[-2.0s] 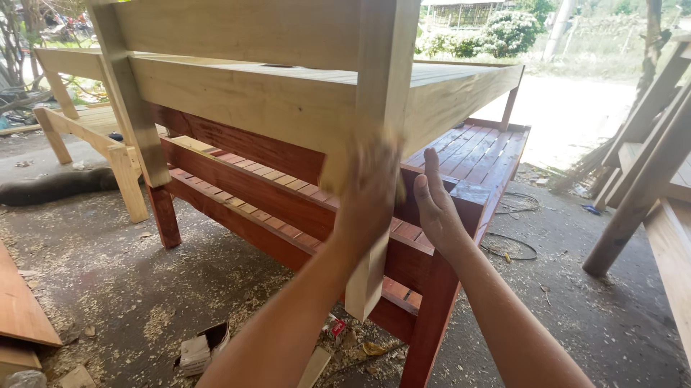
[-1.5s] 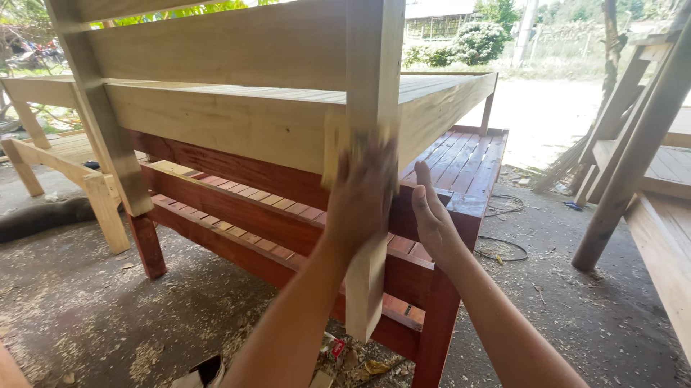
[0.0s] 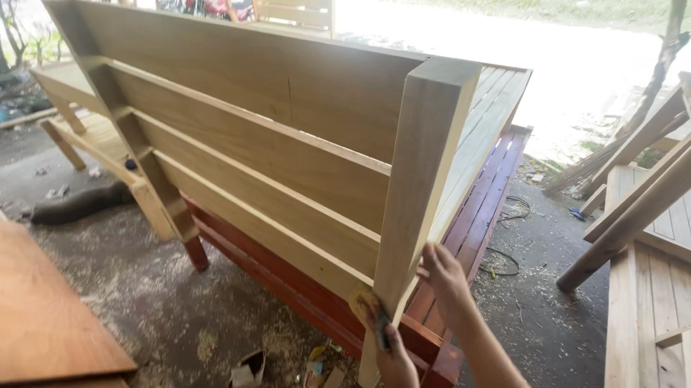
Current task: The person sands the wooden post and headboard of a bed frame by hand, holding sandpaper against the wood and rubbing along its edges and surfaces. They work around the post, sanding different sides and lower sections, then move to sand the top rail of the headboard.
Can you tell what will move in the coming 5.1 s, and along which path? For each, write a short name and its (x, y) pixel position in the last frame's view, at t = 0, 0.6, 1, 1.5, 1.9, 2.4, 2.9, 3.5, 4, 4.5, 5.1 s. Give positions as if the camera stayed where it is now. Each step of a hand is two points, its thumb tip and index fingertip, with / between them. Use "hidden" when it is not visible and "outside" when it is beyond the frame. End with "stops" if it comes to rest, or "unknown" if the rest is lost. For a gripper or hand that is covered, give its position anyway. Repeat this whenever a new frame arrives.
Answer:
yellow-backed sandpaper sheet: (369, 313) (366, 286) (370, 225) (360, 236) (347, 283) (371, 206) (364, 186) (422, 228) (401, 132) (380, 187) (386, 194)
left hand: (386, 311)/(375, 296) (369, 281)/(363, 269) (384, 235)/(355, 220) (374, 246)/(352, 229) (360, 285)/(367, 297) (398, 225)/(358, 199) (398, 207)/(368, 185) (448, 224)/(426, 182) (435, 168)/(431, 122) (421, 210)/(430, 170) (405, 220)/(416, 190)
right hand: (429, 245)/(411, 247) (421, 229)/(404, 230) (410, 236)/(396, 228) (413, 247)/(393, 222) (419, 293)/(402, 257) (410, 235)/(388, 226) (416, 171)/(385, 174) (428, 156)/(398, 133) (429, 169)/(390, 158) (453, 177)/(402, 189) (493, 190)/(446, 197)

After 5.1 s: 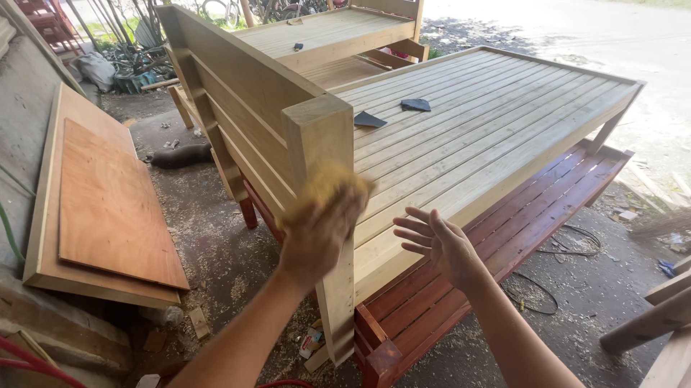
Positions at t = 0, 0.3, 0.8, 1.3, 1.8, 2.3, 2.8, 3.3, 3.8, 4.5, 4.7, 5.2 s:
yellow-backed sandpaper sheet: (327, 194) (335, 269) (270, 106) (343, 99) (335, 99) (342, 88) (263, 38) (336, 82) (368, 95) (406, 117) (396, 117) (377, 114)
left hand: (342, 220)/(355, 195) (335, 281)/(353, 262) (306, 155)/(302, 119) (374, 106)/(393, 104) (355, 106)/(370, 108) (362, 110)/(372, 107) (269, 41)/(285, 46) (341, 91)/(366, 98) (371, 112)/(388, 114) (409, 141)/(425, 143) (393, 143)/(414, 139) (403, 123)/(423, 126)
right hand: (436, 210)/(406, 208) (409, 221)/(388, 214) (394, 175)/(393, 157) (321, 146)/(399, 100) (323, 150)/(389, 109) (356, 166)/(419, 119) (368, 163)/(401, 111) (372, 153)/(415, 112) (388, 148)/(435, 138) (372, 146)/(437, 81) (376, 157)/(408, 105) (373, 154)/(432, 133)

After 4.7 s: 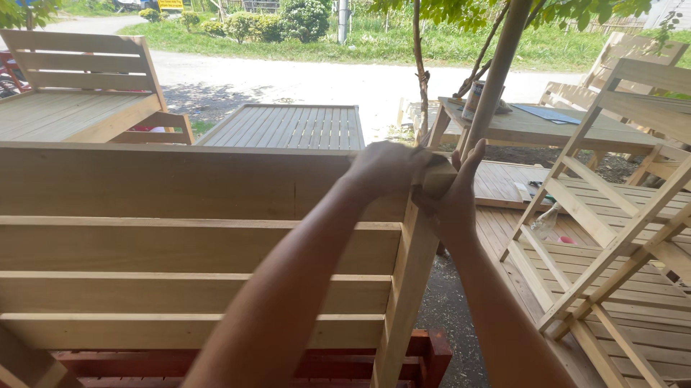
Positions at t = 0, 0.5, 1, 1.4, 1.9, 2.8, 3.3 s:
yellow-backed sandpaper sheet: (397, 158) (401, 159) (401, 159) (401, 163) (344, 151) (267, 149) (213, 153)
left hand: (416, 174)/(417, 167) (456, 152)/(446, 152) (456, 159)/(443, 168) (461, 163)/(452, 168) (369, 152)/(351, 178) (285, 161)/(280, 156) (236, 154)/(235, 155)
right hand: (416, 189)/(493, 135) (415, 187)/(484, 149) (408, 191)/(484, 149) (409, 191)/(477, 156) (419, 190)/(469, 158) (435, 176)/(450, 169) (300, 163)/(300, 153)

